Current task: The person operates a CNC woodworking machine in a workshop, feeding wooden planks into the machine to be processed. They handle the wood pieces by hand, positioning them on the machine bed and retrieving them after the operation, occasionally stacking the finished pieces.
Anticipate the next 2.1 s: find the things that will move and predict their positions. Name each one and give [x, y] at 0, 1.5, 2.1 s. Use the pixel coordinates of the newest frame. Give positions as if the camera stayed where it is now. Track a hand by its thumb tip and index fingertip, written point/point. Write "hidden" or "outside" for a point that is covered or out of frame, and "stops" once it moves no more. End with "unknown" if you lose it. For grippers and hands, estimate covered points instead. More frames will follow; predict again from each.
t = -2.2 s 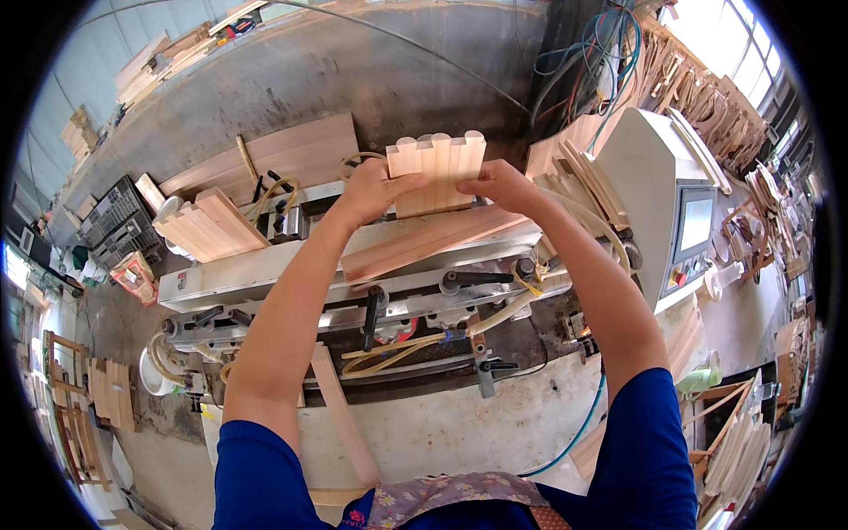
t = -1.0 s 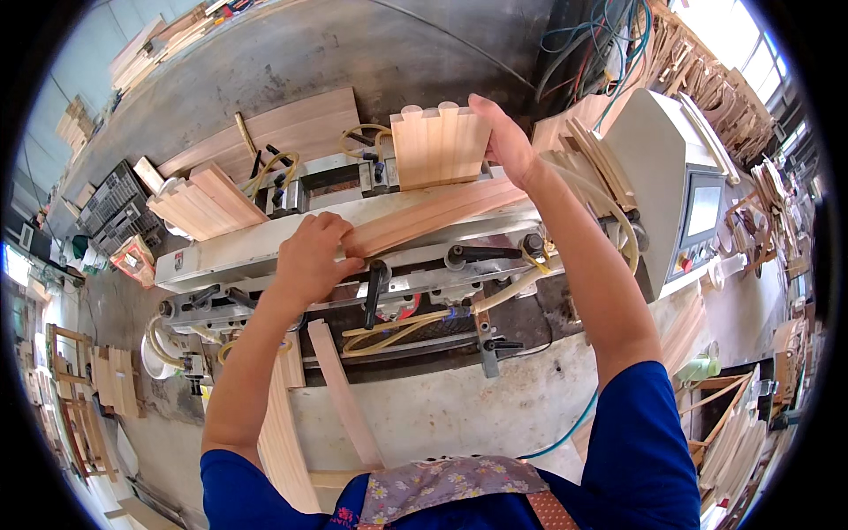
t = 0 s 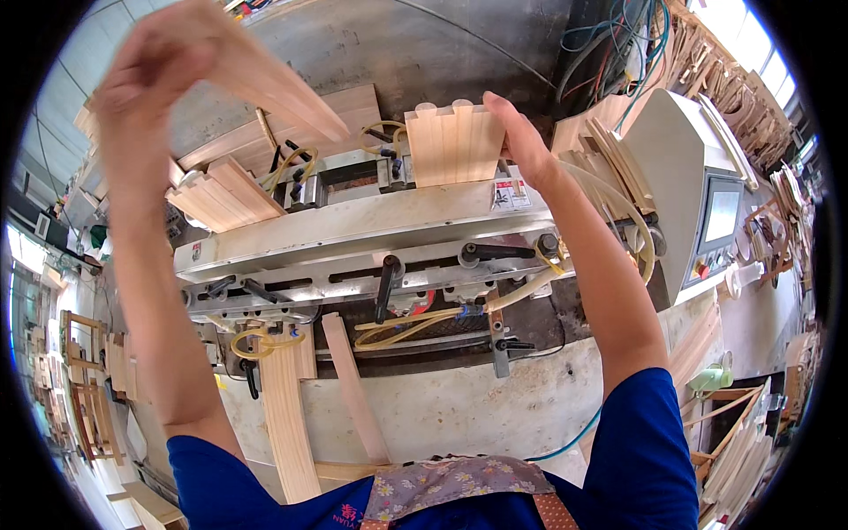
reddish wooden plank: [265, 79] [382, 140] [374, 131]
left hand: [201, 54]/[196, 15] [417, 174]/[414, 167] [406, 165]/[402, 154]
right hand: [491, 94]/[470, 118] [482, 92]/[465, 119] [569, 360]/[560, 357]

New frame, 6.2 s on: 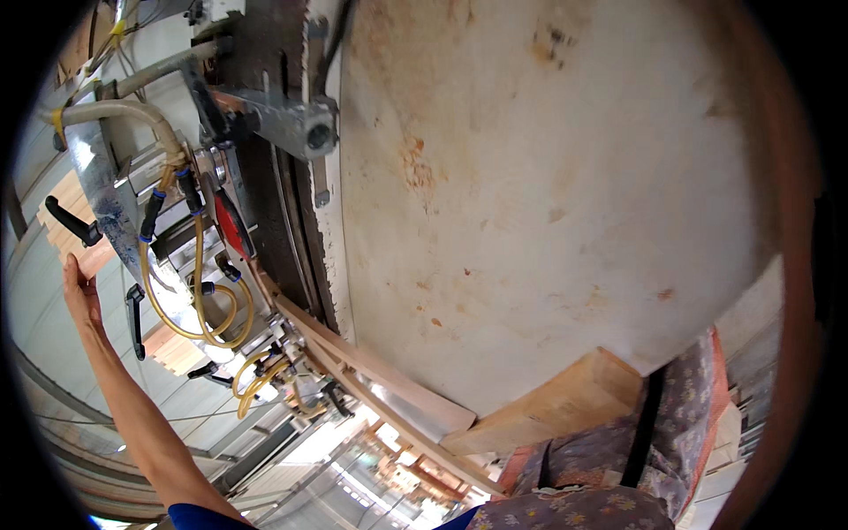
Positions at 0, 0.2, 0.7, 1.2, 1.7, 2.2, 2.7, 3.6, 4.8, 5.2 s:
wide curved wooden board: hidden hidden hidden hidden hidden hidden [658, 500] [540, 248] [531, 211] [495, 240]
left hand: [68, 260]/[73, 251] [82, 267]/[86, 257] [108, 250]/[114, 241] [118, 236]/[110, 233] unknown

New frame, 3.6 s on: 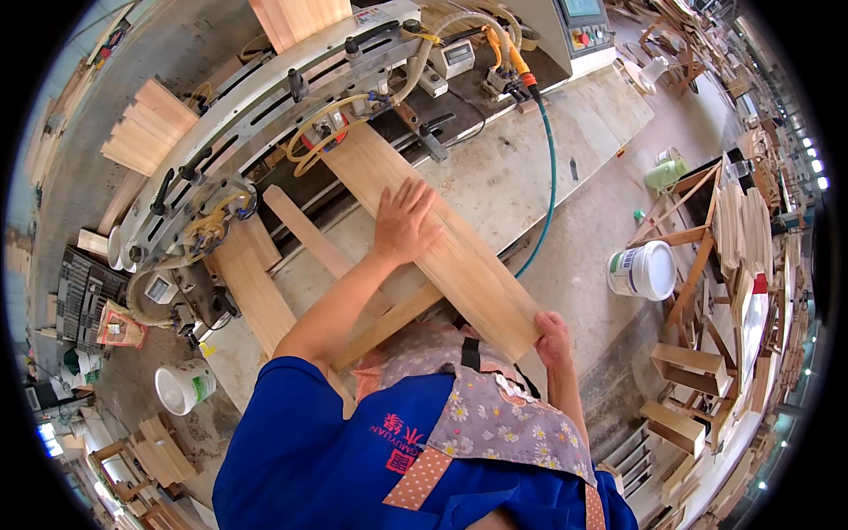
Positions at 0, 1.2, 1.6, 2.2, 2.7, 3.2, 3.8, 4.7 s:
wide curved wooden board: [440, 241] [443, 223] [437, 219] [435, 213] [436, 211] [437, 212] [433, 205] [434, 213]
narrow pinkish wooden strip: [318, 248] [318, 248] [318, 248] [320, 246] [366, 197] [374, 193] [368, 182] [362, 186]
left hand: [441, 229]/[433, 191] [431, 191]/[434, 165] [426, 186]/[434, 162] [360, 267]/[319, 246] [368, 177]/[343, 161] [396, 240]/[371, 189] [391, 222]/[362, 178] [418, 217]/[420, 226]
right hand: [538, 315]/[538, 313] [526, 291]/[522, 303] [450, 260]/[469, 207] [435, 255]/[443, 202] [436, 255]/[442, 201] [436, 257]/[443, 202] [436, 257]/[443, 202] [518, 117]/[513, 125]

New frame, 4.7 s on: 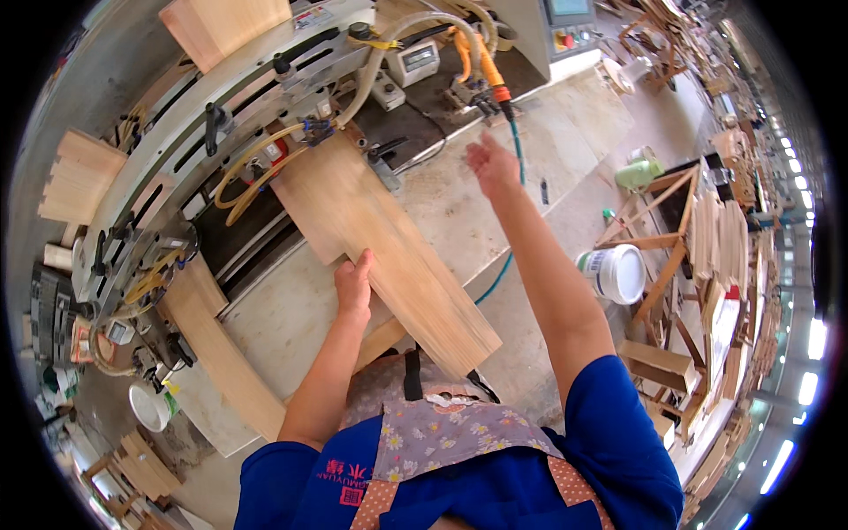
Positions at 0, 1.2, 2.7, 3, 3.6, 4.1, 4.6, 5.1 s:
left hand: [369, 250]/[372, 255] [361, 298]/[343, 288] [356, 297]/[332, 293] stops
right hand: [486, 132]/[479, 140] [456, 272]/[448, 244] [558, 127]/[557, 113] [560, 123]/[555, 110] [554, 124]/[551, 108] [551, 123]/[549, 108] [555, 119]/[553, 107] [558, 118]/[556, 108]

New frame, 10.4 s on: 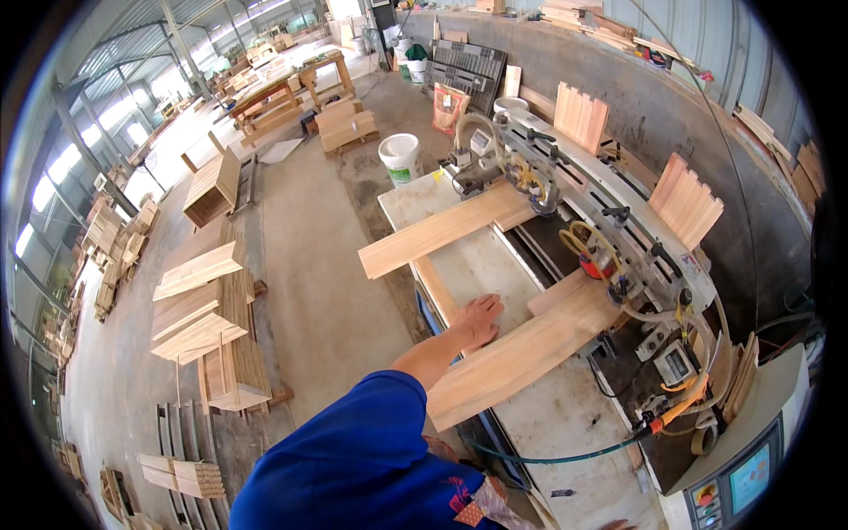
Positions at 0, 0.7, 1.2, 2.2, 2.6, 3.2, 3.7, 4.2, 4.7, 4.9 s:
left hand: [495, 328]/[499, 309] [491, 329]/[497, 310] [512, 315]/[518, 289] [523, 315]/[533, 290] [522, 309]/[531, 284] [515, 308]/[523, 283] [507, 307]/[514, 283] [501, 304]/[508, 280] stops

